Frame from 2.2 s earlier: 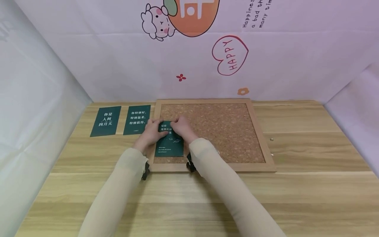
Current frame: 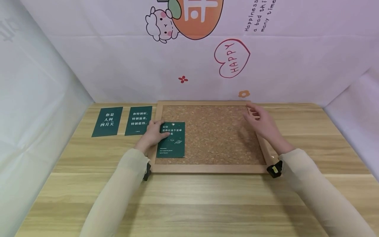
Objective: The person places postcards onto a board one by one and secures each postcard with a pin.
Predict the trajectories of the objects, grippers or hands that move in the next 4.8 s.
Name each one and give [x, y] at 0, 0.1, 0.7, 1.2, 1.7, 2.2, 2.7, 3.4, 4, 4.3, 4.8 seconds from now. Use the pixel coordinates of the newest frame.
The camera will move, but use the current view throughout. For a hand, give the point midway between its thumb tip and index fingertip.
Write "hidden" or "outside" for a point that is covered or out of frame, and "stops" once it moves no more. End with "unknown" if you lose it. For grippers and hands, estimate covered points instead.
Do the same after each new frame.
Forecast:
right hand: [249, 108] [252, 111] [256, 124] [256, 125] stops

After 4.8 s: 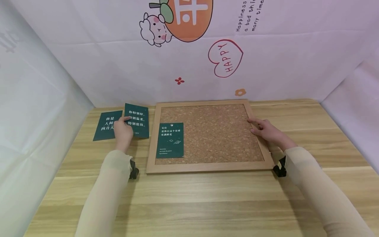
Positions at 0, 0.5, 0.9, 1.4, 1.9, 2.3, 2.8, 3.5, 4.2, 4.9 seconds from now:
dark green postcard with three lines of large white Chinese text: [137, 120] [138, 116] [156, 114] [174, 117] [191, 123] [199, 130] [203, 135] stops
left hand: [131, 121] [132, 117] [149, 114] [168, 119] [187, 127] [194, 133] [199, 138] [200, 138] [201, 136] [204, 138]

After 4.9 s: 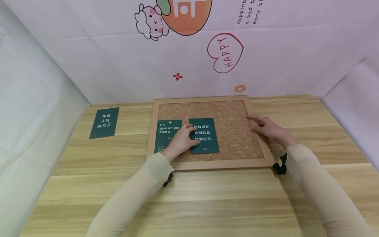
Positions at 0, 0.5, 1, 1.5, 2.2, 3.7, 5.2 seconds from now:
small silver pushpin: hidden hidden hidden hidden [270, 136] [268, 134] [261, 123]
right hand: [252, 121] [252, 121] [252, 121] [252, 121] [256, 118] [270, 136] [264, 122]

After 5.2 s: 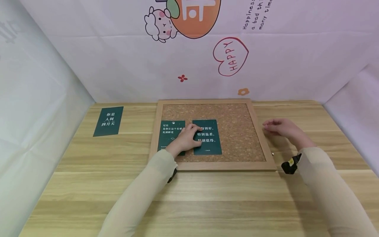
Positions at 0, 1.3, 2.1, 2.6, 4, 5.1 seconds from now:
small silver pushpin: [264, 126] [226, 111] [210, 116] [206, 119] stops
right hand: [267, 126] [229, 110] [214, 115] [210, 118] stops

